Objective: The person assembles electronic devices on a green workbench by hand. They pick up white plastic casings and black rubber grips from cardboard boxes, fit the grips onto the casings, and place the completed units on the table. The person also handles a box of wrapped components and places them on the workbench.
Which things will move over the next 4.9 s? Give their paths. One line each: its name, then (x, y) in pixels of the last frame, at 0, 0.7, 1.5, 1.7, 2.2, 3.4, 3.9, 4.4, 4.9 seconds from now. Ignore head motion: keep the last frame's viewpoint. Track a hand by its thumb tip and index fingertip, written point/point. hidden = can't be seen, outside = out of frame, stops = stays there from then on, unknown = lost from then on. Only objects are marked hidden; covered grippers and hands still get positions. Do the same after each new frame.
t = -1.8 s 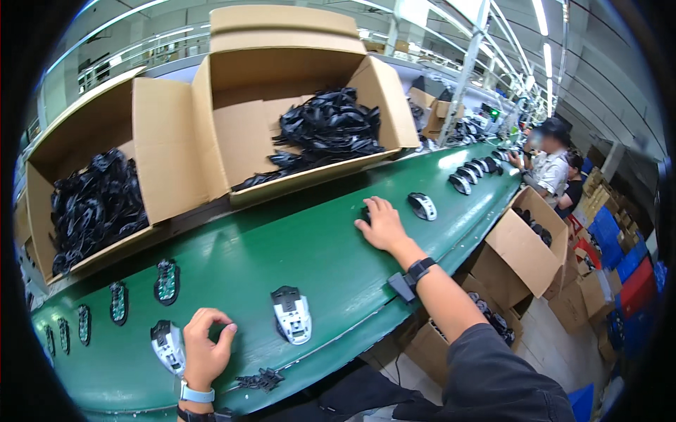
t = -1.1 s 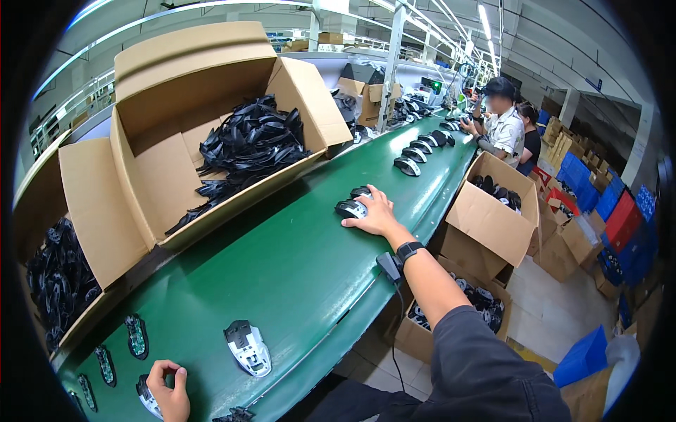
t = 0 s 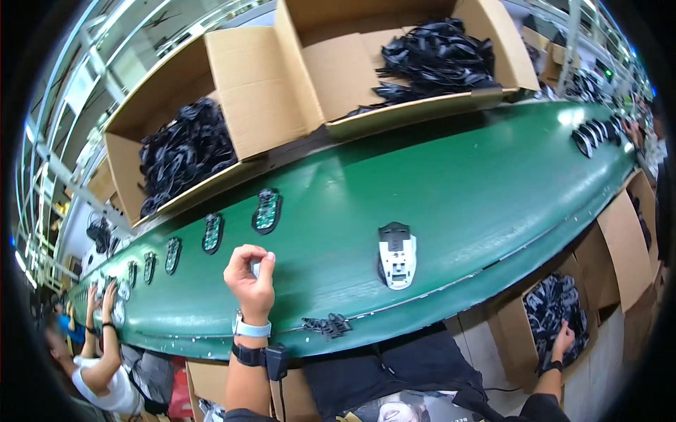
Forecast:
white and black mouse casing: (396, 255) (379, 246) (294, 229) (282, 222) (283, 215) (288, 222) (292, 229) (324, 193) (350, 188)
black rubber grip: hidden hidden (379, 98) (358, 71) (308, 217) (312, 256) (309, 264) hidden hidden
left hand: (264, 253)/(259, 255) (326, 266)/(322, 254) (302, 255)/(283, 219) (287, 248)/(275, 217) (276, 237)/(281, 209) (278, 264)/(279, 246) (278, 268)/(284, 252) (302, 239)/(286, 221) (313, 255)/(301, 238)
right hand: (566, 319)/(564, 324) (367, 252)/(380, 214) (387, 102)/(390, 96) (360, 79)/(362, 81) (304, 231)/(309, 215) (296, 268)/(301, 189) (304, 271)/(296, 205) (336, 212)/(335, 172) (366, 196)/(361, 176)

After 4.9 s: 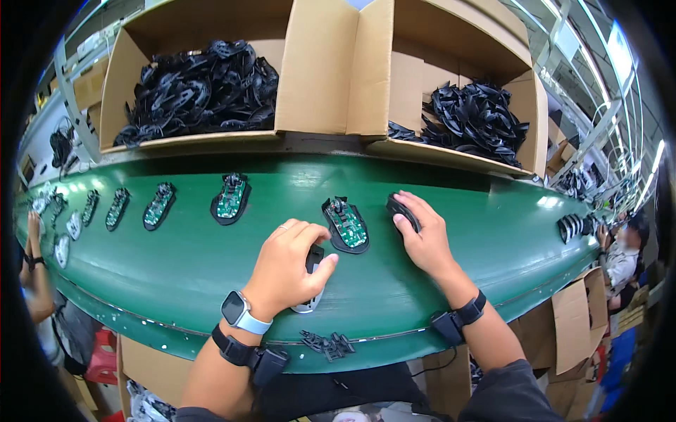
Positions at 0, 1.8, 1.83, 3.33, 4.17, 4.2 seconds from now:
white and black mouse casing: (402, 212) (476, 233) stops
white and black mouse casing: (309, 280) (309, 280) (309, 280) (336, 230) (333, 243) (331, 245)
black rubber grip: hidden hidden hidden (397, 153) (337, 262) (335, 263)
left hand: (334, 263)/(326, 241) (295, 214)/(278, 224) (301, 223)/(279, 233) (311, 229)/(324, 220) (301, 237)/(324, 231) (300, 238)/(322, 231)
right hand: (394, 220)/(395, 199) (471, 219)/(489, 200) (448, 239)/(463, 218) (423, 151)/(432, 152) (349, 262)/(355, 246) (347, 264)/(354, 247)

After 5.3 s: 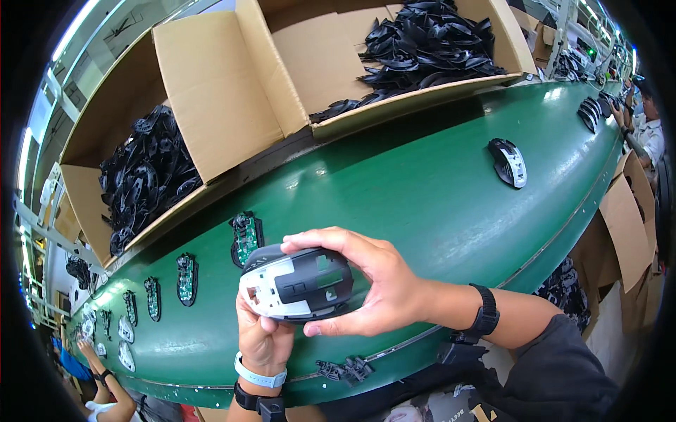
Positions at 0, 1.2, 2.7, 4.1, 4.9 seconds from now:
white and black mouse casing: (296, 285) (290, 306) (353, 231) (332, 270) (507, 169)
black rubber grip: (312, 314) (306, 338) hidden hidden hidden
mouse base with green circuit board: (186, 279) (186, 279) (186, 279) (186, 279) (259, 254)
mouse base with green circuit board: (246, 239) (246, 239) (303, 242) hidden hidden
left hand: (267, 324)/(262, 263) (258, 350)/(264, 285) (359, 311)/(323, 274) (269, 278)/(266, 250) (265, 276)/(235, 244)
right hand: (315, 329)/(294, 241) (313, 345)/(286, 244) (362, 253)/(344, 228) (347, 283)/(321, 268) (407, 77)/(404, 71)

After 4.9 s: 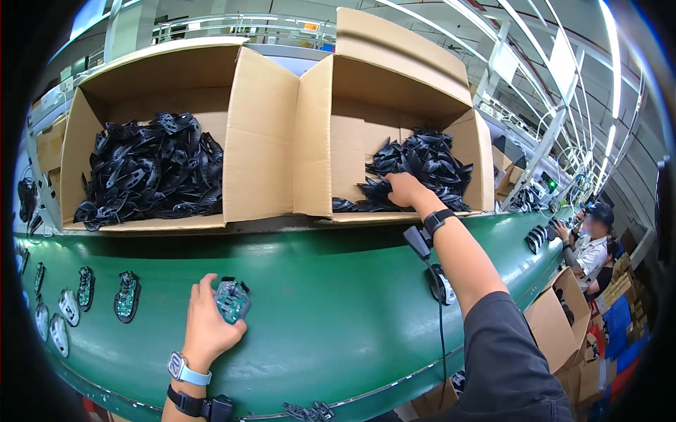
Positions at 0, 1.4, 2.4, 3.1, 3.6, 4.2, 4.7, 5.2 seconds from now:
white and black mouse casing: hidden hidden hidden (293, 363) (306, 336) (317, 322) (324, 355) (269, 322)
black rubber grip: (378, 188) (342, 314) (340, 302) (332, 368) (322, 352) (337, 340) (336, 374) hidden
mouse base with green circuit board: (231, 300) (303, 320) stops
left hand: (237, 321)/(216, 283) outside/(277, 420) unknown
right hand: (391, 194)/(389, 188) (331, 326)/(341, 310) (332, 313)/(327, 298) (320, 392)/(326, 359) (308, 372)/(315, 338) (315, 358)/(335, 288) (333, 385)/(337, 333) (334, 405)/(332, 377)

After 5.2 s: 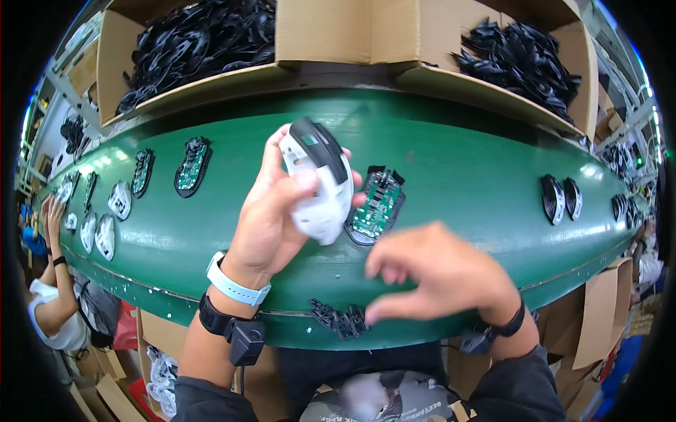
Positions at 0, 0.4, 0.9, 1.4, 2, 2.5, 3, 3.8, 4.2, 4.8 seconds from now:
white and black mouse casing: (318, 179) (328, 176) (356, 203) (266, 163) (277, 151) (249, 146) (252, 161) (253, 170) (252, 167) (266, 148)
black rubber grip: hidden hidden hidden hidden (251, 63) (229, 63) (267, 150) (286, 153) (253, 162) (261, 141)
small black button piece: (354, 320) (362, 305) (376, 205) hidden hidden hidden hidden hidden hidden hidden
left hand: (300, 162)/(314, 118) (332, 174)/(307, 114) (387, 238)/(355, 148) (278, 160)/(261, 119) (285, 140)/(262, 115) (246, 132)/(229, 114) (263, 160)/(234, 118) (271, 151)/(243, 130) (231, 149)/(226, 134) (240, 137)/(244, 116)
right hand: (375, 319)/(386, 278) (371, 308)/(369, 294) (383, 210)/(390, 193) (238, 73)/(246, 69) (255, 69)/(262, 64) (223, 60)/(240, 58) (287, 157)/(292, 162) (302, 148)/(297, 169) (261, 175)/(272, 165) (265, 168)/(284, 155)

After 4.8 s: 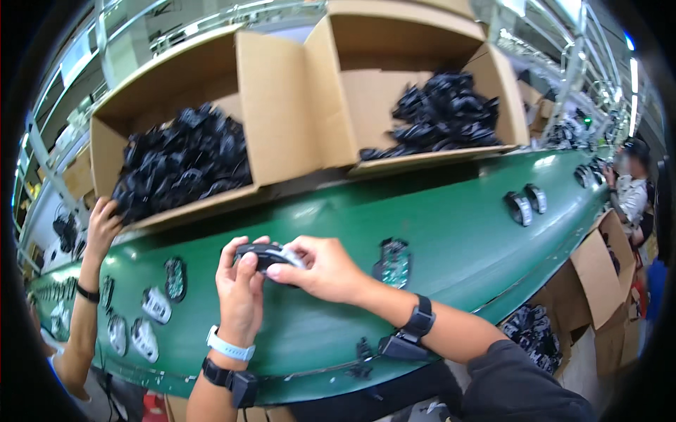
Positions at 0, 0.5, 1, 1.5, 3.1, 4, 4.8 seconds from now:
white and black mouse casing: (268, 258) (313, 274) (322, 267) (318, 264) (445, 276) (442, 239) (493, 207)
white and black mouse casing: (156, 305) (156, 305) (156, 305) (156, 305) (156, 305) (156, 305) (284, 256)
black rubber grip: (264, 254) (300, 284) hidden hidden hidden hidden hidden
black rubber grip: hidden (395, 141) (407, 123) (412, 117) (341, 280) (368, 277) (368, 277)
left hand: (250, 254)/(246, 237) (286, 254)/(299, 237) (316, 260)/(314, 245) (302, 254)/(309, 239) (345, 291)/(342, 279) (255, 267)/(238, 271) (283, 251)/(272, 222)
right hand: (273, 273)/(282, 260) (415, 155)/(408, 145) (415, 131)/(413, 121) (423, 107)/(419, 114) (434, 287)/(432, 260) (436, 246)/(428, 228) (490, 209)/(493, 192)

